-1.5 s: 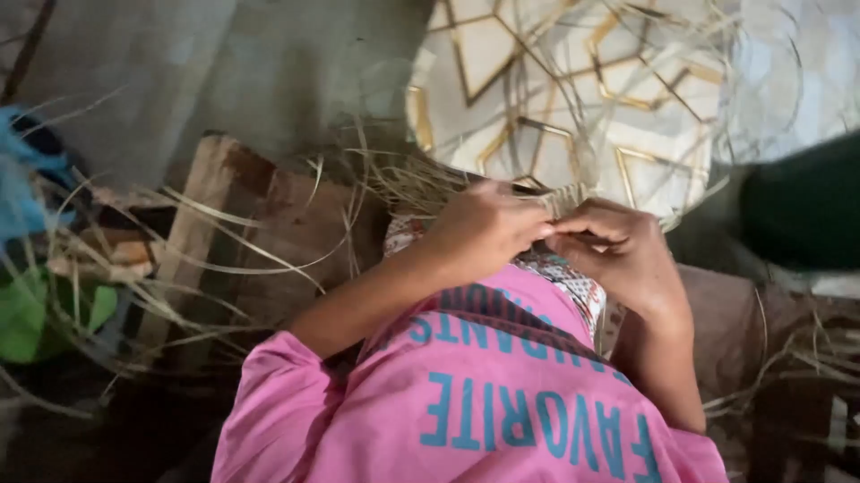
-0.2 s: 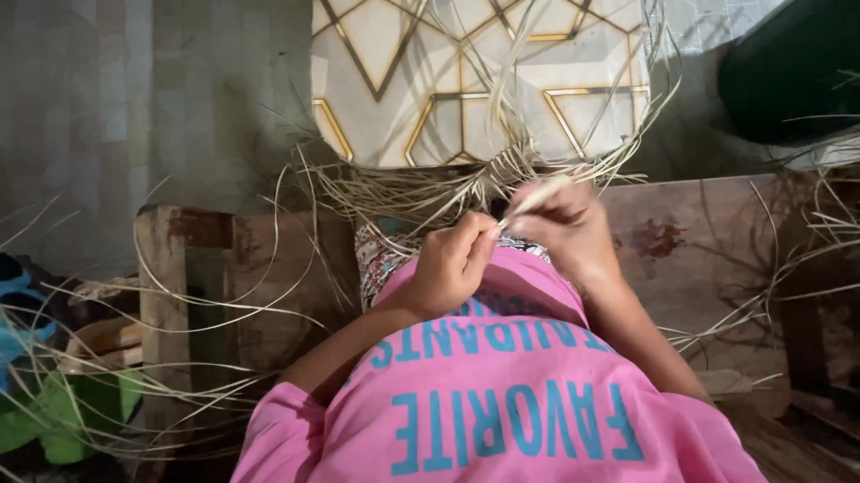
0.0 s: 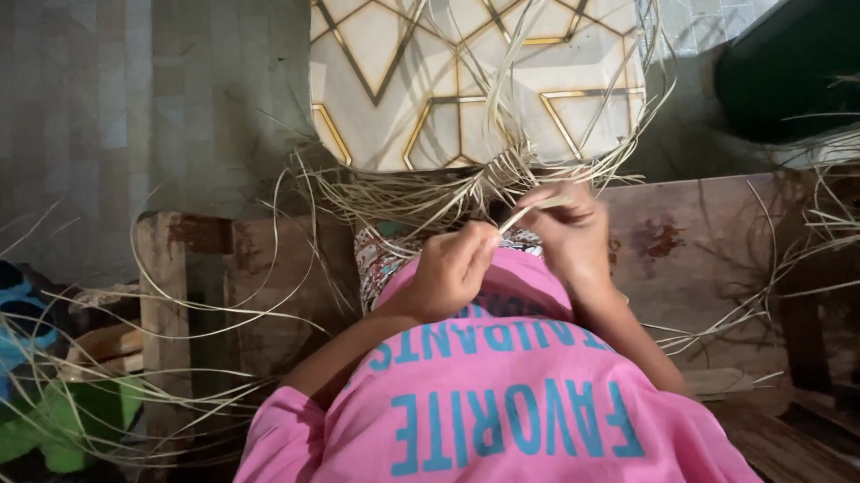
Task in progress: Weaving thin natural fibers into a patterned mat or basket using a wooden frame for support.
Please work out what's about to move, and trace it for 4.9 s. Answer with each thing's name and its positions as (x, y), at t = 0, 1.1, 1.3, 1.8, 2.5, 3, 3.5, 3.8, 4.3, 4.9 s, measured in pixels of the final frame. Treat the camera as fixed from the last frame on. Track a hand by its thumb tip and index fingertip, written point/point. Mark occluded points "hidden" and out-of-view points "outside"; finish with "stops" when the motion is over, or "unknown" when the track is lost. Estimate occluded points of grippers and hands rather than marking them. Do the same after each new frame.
long pale fiber strip: (519, 215) (485, 179) (495, 178) (514, 215) (500, 231) (522, 197) (547, 207) (526, 211) (607, 173) (544, 184)
left hand: (494, 241)/(499, 243) (459, 213)/(462, 215) (467, 215)/(470, 217) (483, 232)/(485, 236) (478, 237)/(480, 242) (475, 226)/(480, 221) (482, 237)/(488, 235) (517, 227)/(521, 205) (395, 203)/(397, 195) (514, 184)/(512, 153)
right hand: (511, 217)/(519, 202) (554, 179)/(543, 173) (492, 216)/(481, 208) (579, 193)/(556, 173) (536, 182)/(525, 181) (563, 203)/(548, 189) (610, 151)/(584, 144) (530, 192)/(537, 183) (671, 156)/(673, 160) (549, 192)/(549, 180)

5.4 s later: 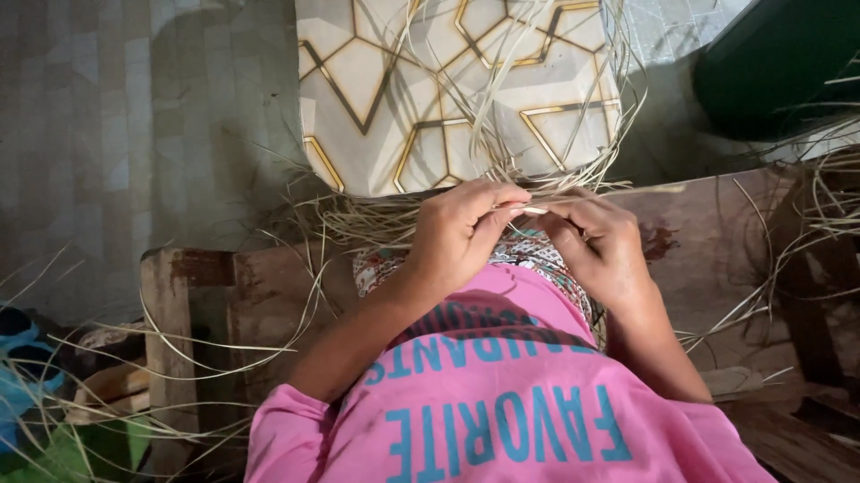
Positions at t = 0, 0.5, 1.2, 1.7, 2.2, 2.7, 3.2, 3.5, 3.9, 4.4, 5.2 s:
long pale fiber strip: (532, 209) (555, 159) (585, 171) (590, 205) (606, 188) (602, 190) (588, 162) (598, 183) (588, 174) (620, 202) (556, 177)
left hand: (523, 204)/(530, 196) (409, 174)/(406, 182) (546, 206)/(536, 240) (545, 240)/(530, 272) (562, 215)/(569, 227) (613, 169)/(616, 169) (554, 97)/(549, 114) (552, 101)/(548, 104) (545, 127)/(544, 113) (567, 201)/(576, 196) (530, 186)/(523, 173)
right hand: (538, 215)/(528, 211) (771, 161)/(755, 143) (613, 179)/(608, 183) (624, 171)/(644, 153) (638, 175)/(623, 179) (596, 208)/(573, 220) (640, 205)/(623, 207) (632, 211)/(626, 205) (637, 217)/(636, 203) (588, 207)/(578, 196) (605, 187)/(591, 170)

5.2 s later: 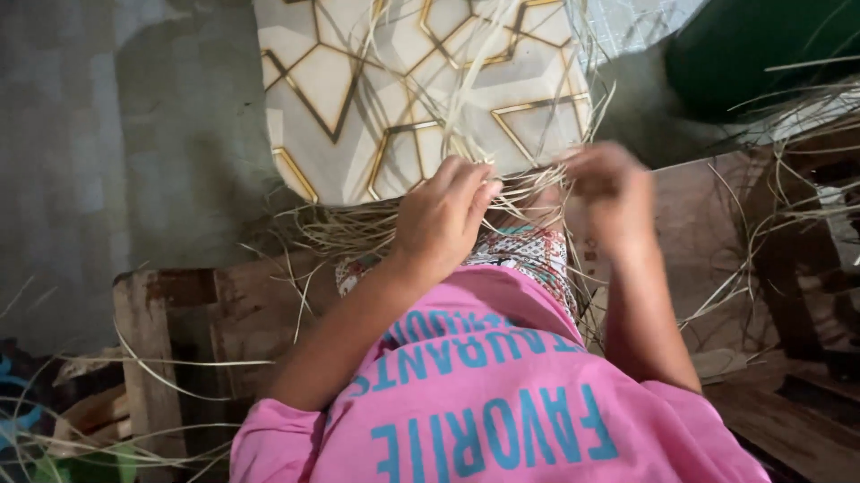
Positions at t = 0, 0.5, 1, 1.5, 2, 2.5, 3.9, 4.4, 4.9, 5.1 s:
long pale fiber strip: (527, 178) (534, 183) (576, 169) (586, 179) (571, 196) (616, 187) (671, 191) (685, 200) (730, 202) (698, 185)
left hand: (500, 190)/(493, 177) (501, 201)/(501, 200) (489, 194)/(491, 198) (485, 198)/(488, 199) (547, 210)/(545, 214) (503, 220)/(503, 234) (514, 207)/(517, 230) (523, 207)/(532, 227) (606, 213)/(634, 212) (671, 217)/(698, 198)
right hand: (577, 184)/(562, 168) (561, 169)/(563, 163) (652, 150)/(651, 150) (699, 158)/(697, 162) (604, 176)/(600, 181) (742, 162)/(741, 156) (812, 197)/(821, 187) unknown

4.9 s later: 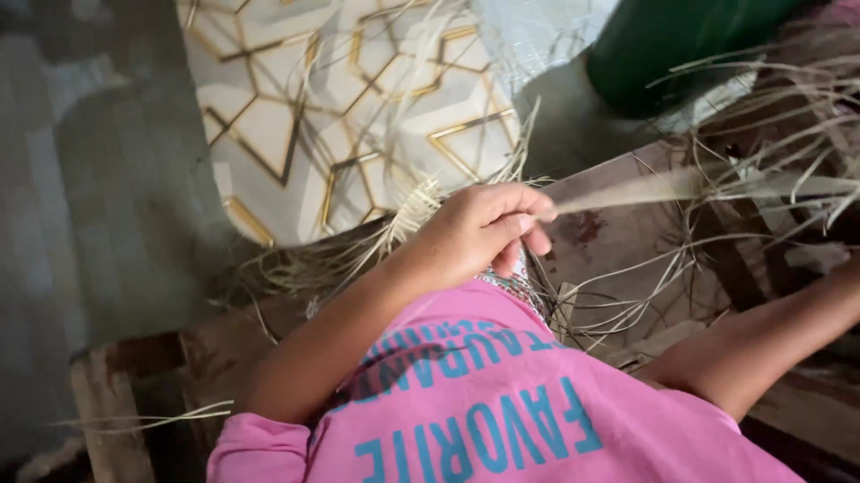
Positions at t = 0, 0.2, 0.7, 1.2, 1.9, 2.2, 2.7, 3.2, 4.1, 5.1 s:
long pale fiber strip: (645, 192) (614, 182) (654, 223) (649, 228) (631, 233) (631, 230) (629, 224) (658, 238) (594, 210) (573, 229)
left hand: (527, 220)/(552, 216) (585, 215)/(607, 194) (633, 231)/(659, 190) (633, 241)/(650, 211) (612, 226)/(642, 211) (610, 223)/(644, 210) (574, 215)/(601, 196) (585, 234)/(607, 217) (544, 227)/(548, 229) (542, 242)/(544, 245)
right hand: (815, 175)/(815, 173) (750, 208)/(745, 206) (676, 210)/(674, 225) (672, 211)/(670, 226) (638, 248)/(643, 237) (638, 237)/(643, 231) (674, 236)/(680, 229) (583, 237)/(582, 225) (661, 196)/(623, 196) (573, 231)/(575, 219)

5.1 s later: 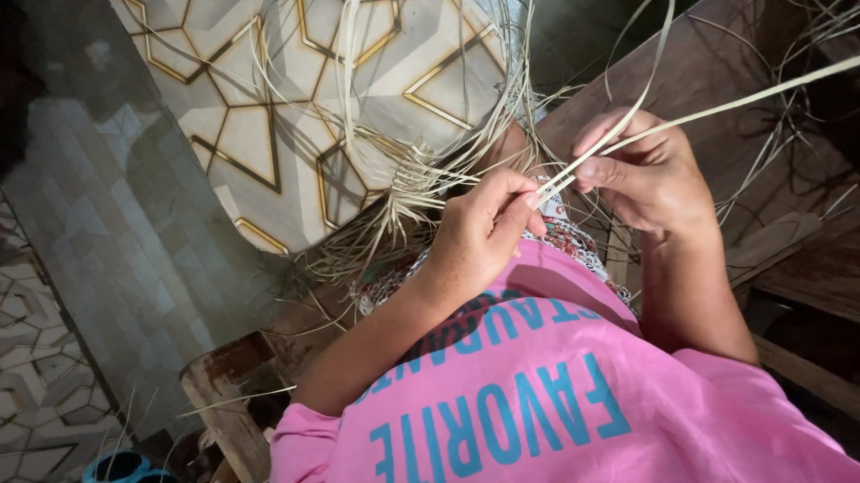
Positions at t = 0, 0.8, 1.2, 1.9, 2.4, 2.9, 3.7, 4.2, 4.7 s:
long pale fiber strip: (571, 169) (585, 173) (558, 196) (560, 192) (549, 184) (538, 176) (505, 188) (480, 219) (418, 256)
left hand: (530, 198)/(536, 200) (539, 206)/(548, 211) (531, 202)/(546, 213) (539, 207)/(548, 213) (516, 211)/(526, 214) (497, 212)/(507, 213) (485, 214)/(493, 215) (352, 346)/(360, 348) (188, 469)/(192, 437)
right hand: (576, 168)/(577, 151) (562, 186)/(565, 175) (564, 174)/(573, 167) (568, 170)/(576, 165) (557, 160)/(561, 164) (560, 142)/(565, 155) (520, 185)/(508, 196) (570, 119)/(572, 134) (568, 96)/(564, 111)

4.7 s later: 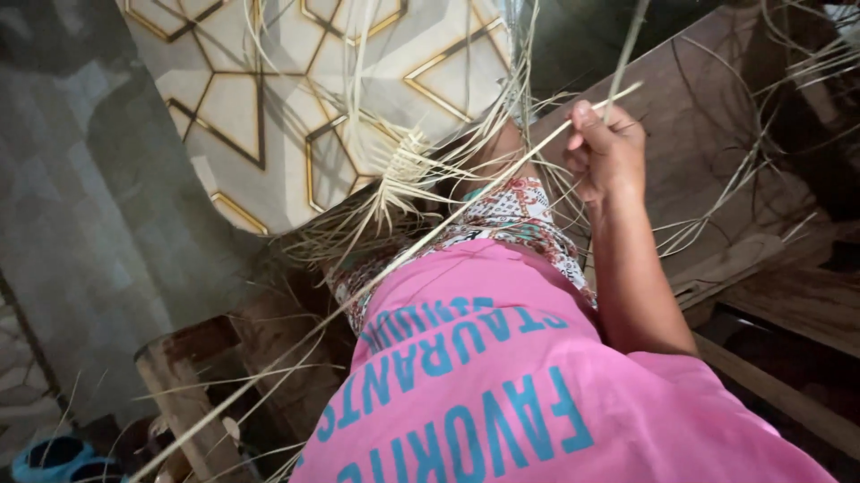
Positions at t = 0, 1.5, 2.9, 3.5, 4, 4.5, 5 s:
long pale fiber strip: (417, 248) (441, 191) (477, 173) (480, 171) (471, 178) (466, 162) (463, 118)
left hand: (155, 459)/(162, 425) (393, 194)/(404, 192) (443, 162)/(453, 161) (439, 169)/(450, 159) (432, 172)/(434, 175) (375, 166)/(384, 181) (406, 188)/(425, 198)
right hand: (575, 102)/(569, 116) (499, 165)/(471, 148) (469, 181)/(471, 164) (490, 180)/(489, 176) (505, 173)/(509, 204) (563, 155)/(549, 169) (477, 146)/(466, 142)

